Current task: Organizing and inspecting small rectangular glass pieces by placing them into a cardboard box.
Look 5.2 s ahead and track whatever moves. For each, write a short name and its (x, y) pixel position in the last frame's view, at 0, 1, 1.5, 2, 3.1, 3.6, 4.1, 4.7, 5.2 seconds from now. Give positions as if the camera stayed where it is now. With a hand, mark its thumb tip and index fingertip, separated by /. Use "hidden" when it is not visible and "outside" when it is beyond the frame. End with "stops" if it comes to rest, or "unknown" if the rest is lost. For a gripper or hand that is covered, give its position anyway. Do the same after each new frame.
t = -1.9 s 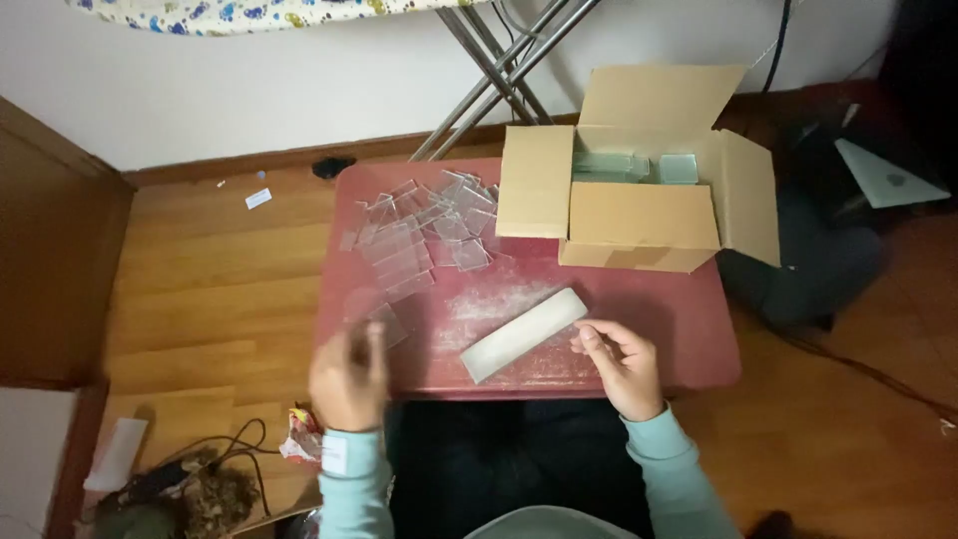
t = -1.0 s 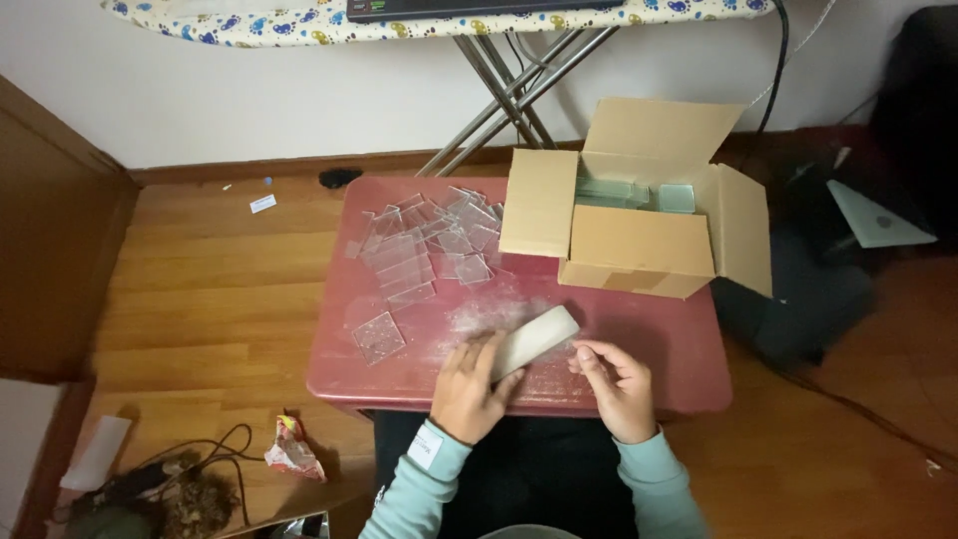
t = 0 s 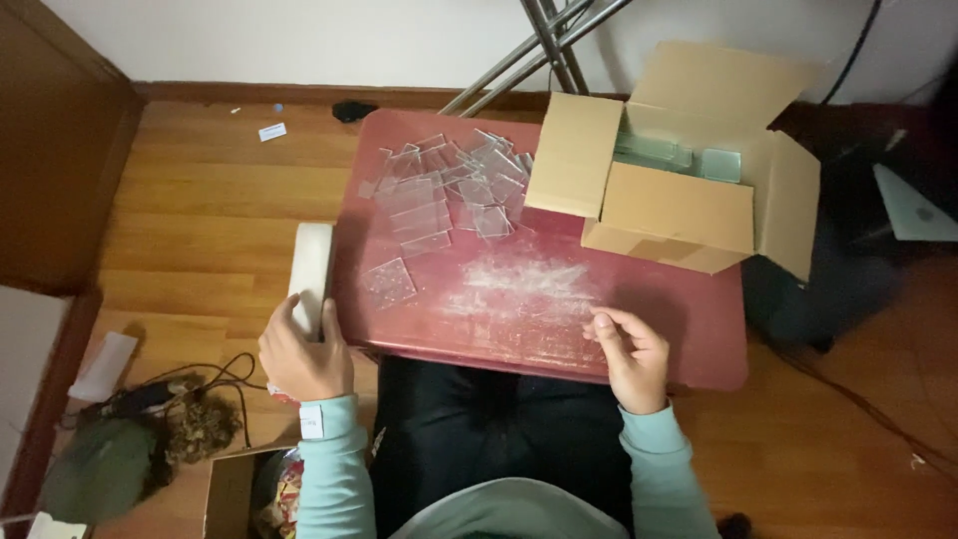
white rectangular sharpening stone: (308, 281) (344, 282) (354, 275) (345, 273) (349, 271) (352, 278) (351, 271) (356, 271) (363, 280)
left hand: (332, 301)/(297, 295) (366, 299)/(324, 287) (372, 296)/(336, 283) (364, 287)/(338, 286) (385, 296)/(347, 282) (386, 303)/(353, 286) (389, 298)/(354, 278) (388, 301)/(367, 282) (480, 284)/(470, 267)
right hand: (597, 318)/(592, 310) (596, 320)/(591, 310) (594, 319)/(588, 310) (595, 323)/(589, 316) (644, 236)/(661, 209) (676, 193)/(689, 177) (675, 258)/(696, 259) (669, 254)/(692, 226) (656, 252)/(681, 239)

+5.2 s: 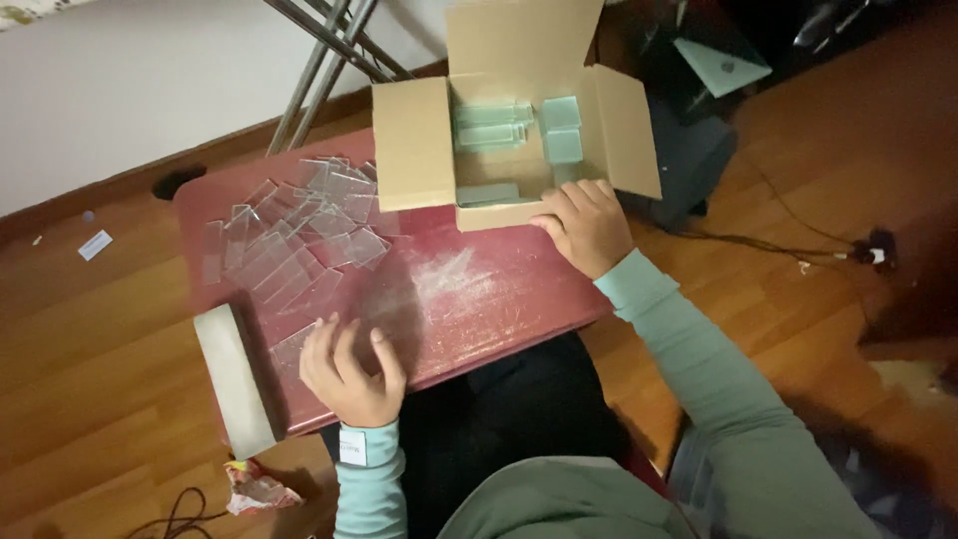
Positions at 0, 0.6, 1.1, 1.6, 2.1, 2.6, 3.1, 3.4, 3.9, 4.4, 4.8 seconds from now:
stack of small glass squares: (560, 114) (560, 114) hidden hidden hidden hidden hidden hidden hidden (583, 109) (517, 321)
left hand: (375, 328)/(356, 318) (366, 328)/(360, 324) (377, 336)/(367, 325) (377, 337)/(366, 328) (380, 335)/(372, 327) (381, 335)/(373, 325) (383, 335)/(373, 325) (385, 337)/(376, 327) (384, 332)/(375, 324) (385, 336)/(377, 325) (439, 377)/(418, 338)
right hand: (528, 220)/(544, 199) (554, 126)/(569, 106) (560, 114)/(567, 82) (558, 116)/(572, 80) (562, 98)/(561, 81) (548, 120)/(568, 94) (567, 111)/(571, 93) (569, 107)/(575, 104) (572, 101)/(576, 94) (588, 114)/(591, 47) (521, 334)/(539, 323)

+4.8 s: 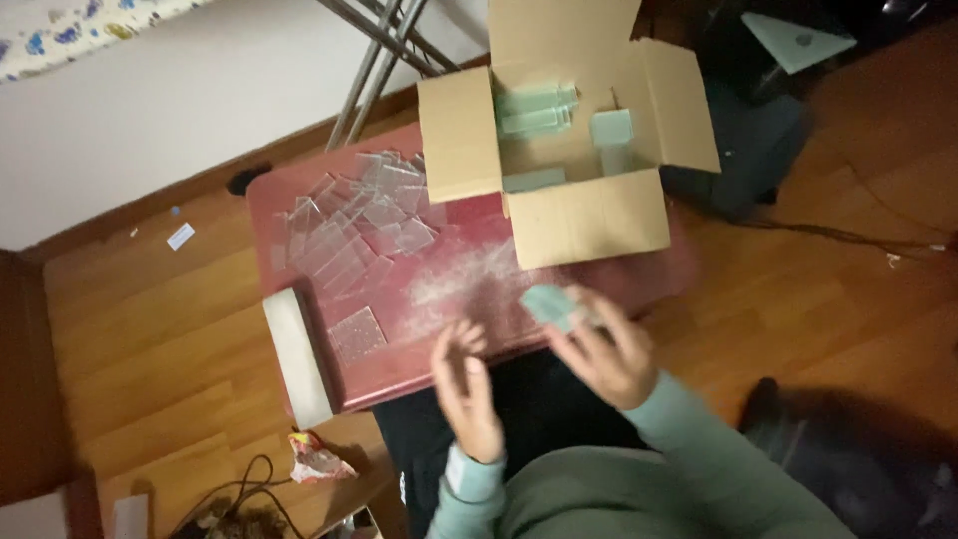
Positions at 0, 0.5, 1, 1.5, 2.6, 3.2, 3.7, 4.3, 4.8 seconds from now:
stack of small glass squares: (551, 307) (497, 385) (511, 408) (466, 380) (466, 399) (470, 393) (458, 396) (448, 385) (448, 386)
left hand: (474, 360)/(455, 322) (507, 384)/(502, 351) (499, 399)/(519, 353) (467, 379)/(468, 361) (464, 387)/(487, 355) (464, 388)/(472, 353) (449, 389)/(463, 338) (419, 375)/(450, 343) (406, 370)/(462, 339)
right hand: (555, 320)/(573, 308) (511, 418)/(493, 359) (508, 431)/(490, 383) (477, 394)/(461, 352) (482, 407)/(461, 377) (498, 323)/(504, 299) (470, 386)/(451, 371) (442, 353)/(430, 335) (434, 302)/(424, 291)

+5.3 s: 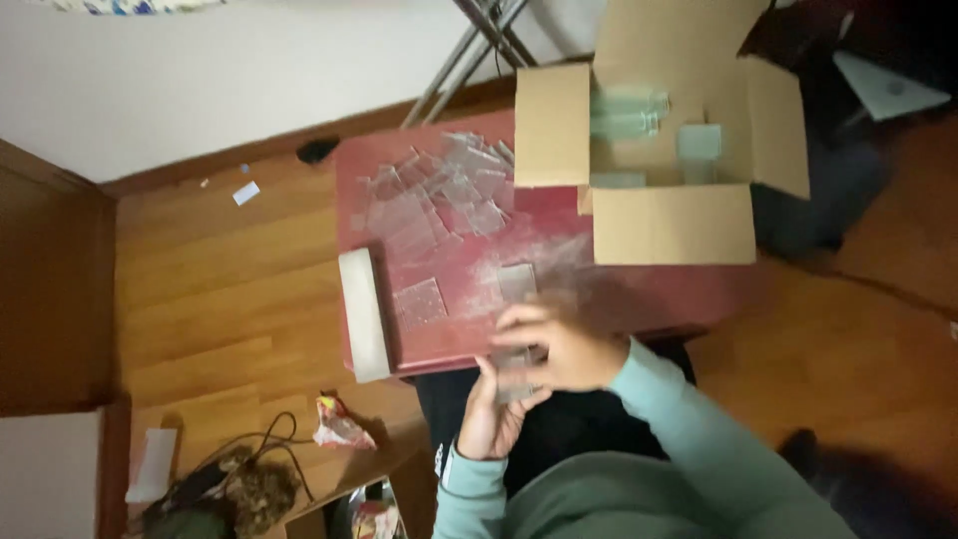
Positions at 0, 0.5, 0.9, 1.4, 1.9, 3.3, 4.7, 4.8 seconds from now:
stack of small glass squares: (515, 380) (510, 382) (509, 382) (504, 377) (522, 287) stops
left hand: (478, 358)/(525, 346) (472, 358)/(523, 342) (474, 355)/(530, 340) (463, 353)/(522, 337) (471, 353)/(536, 342) (467, 350)/(531, 338) (483, 348)/(547, 350) (487, 348)/(547, 349)
right hand: (505, 373)/(494, 342) (511, 367)/(491, 341) (514, 285)/(508, 268) (510, 398)/(498, 359) (520, 280)/(512, 264) (509, 276)/(512, 267) (512, 306)/(495, 251) (511, 304)/(495, 249)

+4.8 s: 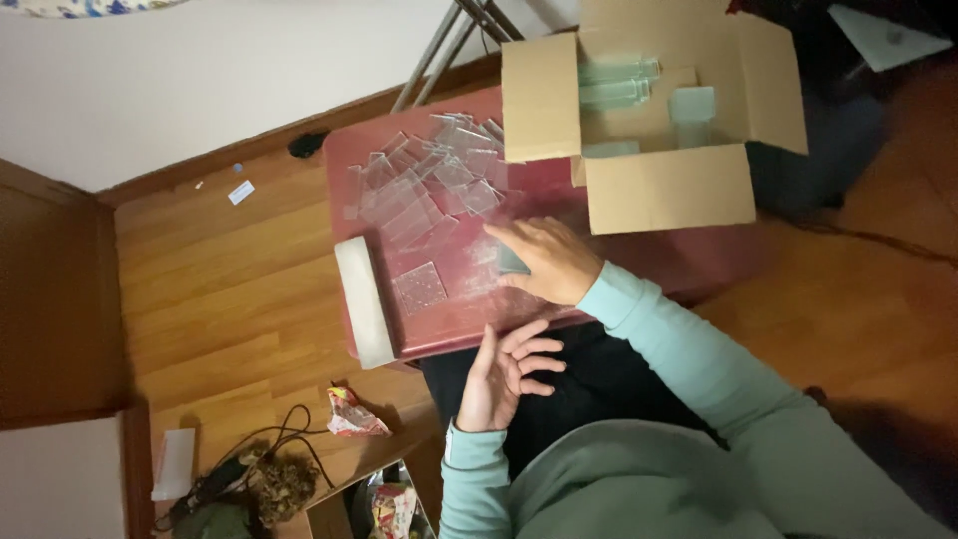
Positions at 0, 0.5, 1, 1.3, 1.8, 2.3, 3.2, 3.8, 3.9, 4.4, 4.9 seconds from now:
small clear glass square: (564, 278) (564, 278) (559, 291) (571, 300) (554, 331) (520, 333) hidden hidden hidden hidden hidden
left hand: (484, 326)/(545, 323) (494, 329)/(549, 325) (502, 330)/(550, 324) (507, 330)/(555, 325) (537, 344)/(550, 317) (488, 328)/(515, 305) (481, 330)/(521, 314) (493, 334)/(522, 323) stops
right hand: (506, 281)/(486, 226) (556, 304)/(539, 251) (579, 301)/(564, 270) (585, 311)/(563, 273) (565, 341)/(550, 295) (527, 348)/(520, 303) (505, 286)/(508, 246) (503, 288)/(494, 231) (504, 284)/(502, 232) (495, 301)/(492, 243) (498, 297)/(498, 241)

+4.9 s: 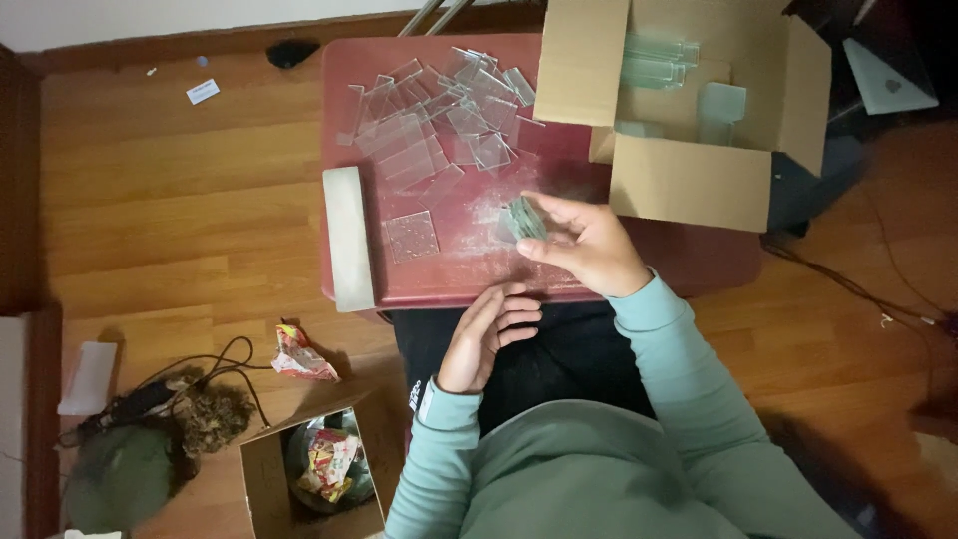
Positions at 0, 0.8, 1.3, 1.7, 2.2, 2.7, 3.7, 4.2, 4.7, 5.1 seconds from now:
stack of small glass squares: (723, 103) (723, 103) (723, 103) (723, 103) hidden hidden (581, 359) (547, 321) (543, 327) (532, 315)
small clear glass square: hidden hidden hidden hidden hidden hidden hidden hidden (568, 280) (594, 257)
left hand: (495, 292)/(522, 287) (500, 288)/(526, 280) (502, 291)/(531, 280) (507, 292)/(537, 283) (510, 295)/(541, 292) (510, 295)/(541, 291) (545, 332)/(593, 301) (512, 298)/(552, 294) (530, 298)/(563, 303) (513, 289)/(548, 288)
right hand: (518, 252)/(526, 193) (510, 247)/(499, 198) (514, 248)/(518, 180) (744, 97)/(733, 65) (733, 129)/(719, 85) (734, 128)/(728, 92) (593, 384)/(570, 350) (552, 351)/(548, 293) (573, 290)/(571, 271) (581, 260)/(584, 235)

